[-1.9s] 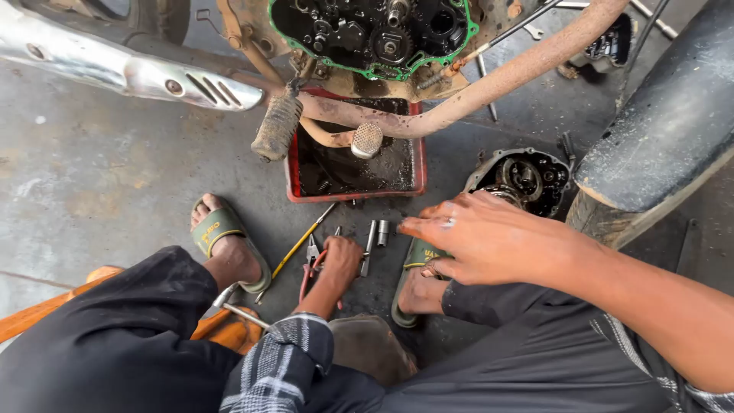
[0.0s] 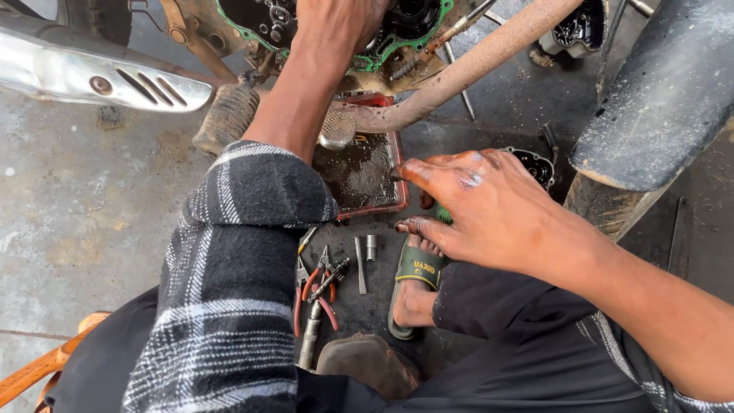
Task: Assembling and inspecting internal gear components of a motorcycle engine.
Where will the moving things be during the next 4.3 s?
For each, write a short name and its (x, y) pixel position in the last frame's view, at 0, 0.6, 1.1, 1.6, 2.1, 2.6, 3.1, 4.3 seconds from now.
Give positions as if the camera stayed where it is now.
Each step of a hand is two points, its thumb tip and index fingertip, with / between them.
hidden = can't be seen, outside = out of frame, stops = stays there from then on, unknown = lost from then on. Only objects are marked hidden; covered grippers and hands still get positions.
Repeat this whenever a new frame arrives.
green cloth rag: (443, 213) (443, 238) (427, 265) (426, 209) (427, 211) (407, 200) (411, 185) (442, 167)
motorcycle rear wheel: (97, 21) (97, 21) (97, 43) (97, 51) (72, 41) (61, 25) (48, 5) outside
right hand: (417, 227)/(408, 166) (417, 259)/(409, 197) (410, 288)/(391, 237) (413, 293)/(382, 256) (408, 295)/(382, 257) (390, 286)/(358, 248) (373, 277)/(349, 241) (402, 202)/(398, 139)

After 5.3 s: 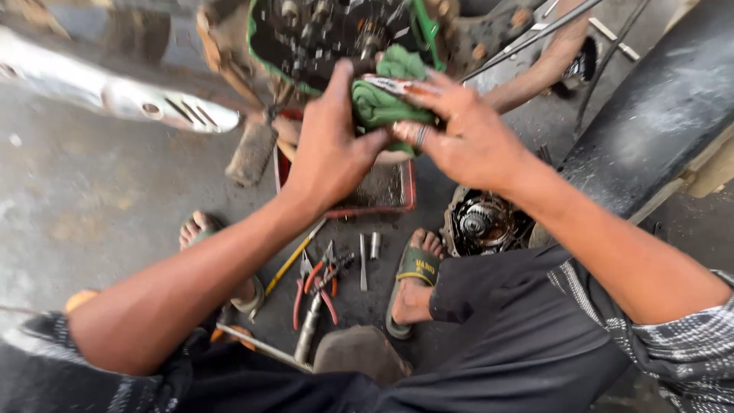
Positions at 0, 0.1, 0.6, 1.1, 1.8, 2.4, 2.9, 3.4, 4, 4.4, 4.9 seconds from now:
green cloth rag: (388, 101) (390, 110) (436, 113) (385, 84) (373, 117) (401, 118) (416, 112) (372, 146) (372, 132) (334, 140) (380, 159)
left hand: (398, 127)/(376, 75) (394, 132)/(371, 80) (359, 122)/(348, 86) (373, 147)/(361, 95) (385, 136)/(342, 36) (362, 154)/(352, 134) (351, 185)/(324, 165) (296, 180)/(302, 153) (380, 176)/(348, 99) (433, 169)/(392, 82) (365, 87)/(378, 99)
right hand: (398, 129)/(380, 86) (403, 127)/(384, 98) (425, 73)/(436, 56) (402, 60)/(390, 48) (366, 137)/(360, 123) (403, 115)/(402, 111) (420, 107)/(417, 114) (380, 142)/(351, 131) (376, 136)/(364, 114) (377, 157)/(363, 130) (393, 154)/(359, 139)

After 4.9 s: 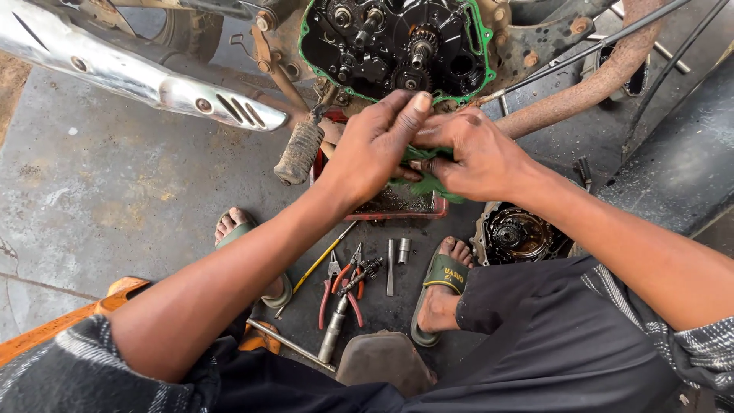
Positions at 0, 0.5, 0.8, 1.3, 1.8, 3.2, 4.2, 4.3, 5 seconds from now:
green cloth rag: (427, 170) (472, 84) (412, 160) (430, 105) (421, 136) (470, 150) (472, 174) (471, 174) (473, 164)
left hand: (424, 98)/(429, 108) (428, 137)/(403, 89) (450, 154)/(427, 95) (452, 141)/(422, 74) (499, 259)/(496, 147) (389, 148)/(361, 124) (396, 107)/(400, 52) (399, 109)/(400, 52) (435, 93)/(394, 82)
right hand: (439, 165)/(406, 147) (463, 98)/(463, 76) (425, 177)/(395, 137) (446, 108)/(440, 86) (426, 180)/(408, 154) (469, 153)/(489, 141) (476, 186)/(477, 144) (476, 187)/(476, 149) (483, 176)/(482, 139)

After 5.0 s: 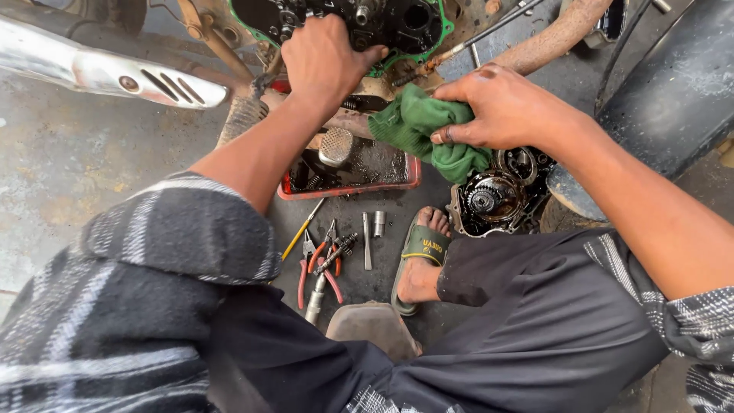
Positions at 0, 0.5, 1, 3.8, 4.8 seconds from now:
left hand: (382, 55)/(336, 46) (388, 49)/(336, 48) (384, 52)/(336, 56) (372, 23)/(353, 11) (362, 2)/(366, 13)
right hand: (437, 142)/(435, 102) (438, 145)/(433, 105) (438, 146)/(434, 107) (444, 123)/(444, 97) (401, 71)/outside

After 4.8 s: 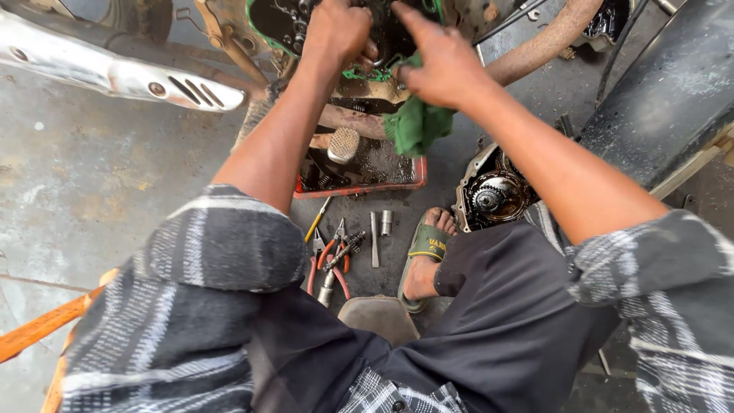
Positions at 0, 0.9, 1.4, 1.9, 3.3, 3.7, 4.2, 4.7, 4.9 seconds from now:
green cloth rag: (417, 119) (384, 112) (378, 110) (375, 105) (391, 43) (324, 41) (303, 38) (342, 59) (352, 66)
left hand: (369, 8)/(373, 18) (385, 21)/(362, 21) (386, 20)/(357, 16) (397, 4)/(369, 19) (403, 85)/outside (327, 68)/outside outside (392, 73)/(369, 14) (398, 87)/(367, 23)
right hand: (404, 72)/(400, 0) (387, 33)/outside (382, 36)/outside (389, 30)/(404, 4) (442, 56)/(403, 37) (378, 101)/(370, 20) (342, 107)/(368, 35) (376, 72)/(369, 48) (370, 82)/(380, 64)

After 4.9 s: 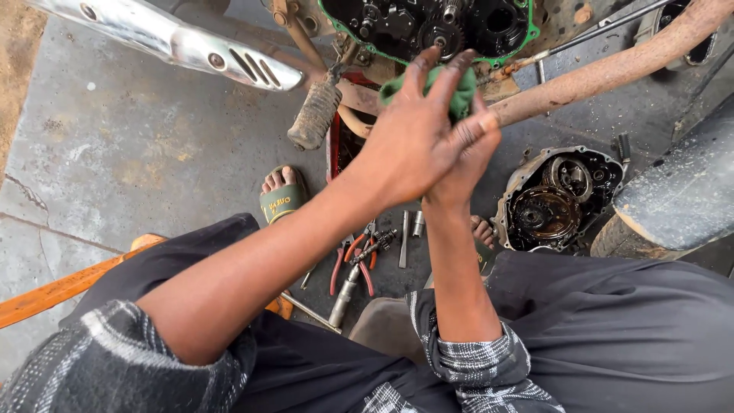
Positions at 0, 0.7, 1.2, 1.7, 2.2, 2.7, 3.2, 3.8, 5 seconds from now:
green cloth rag: (436, 89) (414, 104) (458, 139) (411, 144) (408, 167) (454, 109) (458, 113) (466, 115) (447, 126)
left hand: (492, 124)/(463, 49) (481, 140)/(450, 76) (456, 99)/(441, 25) (395, 152)/(408, 77) (395, 169)/(374, 151) (364, 20)/(395, 25) (355, 9)/(395, 23) (407, 125)/(434, 139) (418, 218)/(411, 152)
right hand: (451, 107)/(460, 86) (428, 122)/(415, 117) (488, 103)/(467, 87) (398, 152)/(406, 152) (397, 152)/(400, 163) (477, 101)/(469, 69) (459, 106)/(471, 87) (477, 93)/(481, 87) (467, 112)/(440, 106)

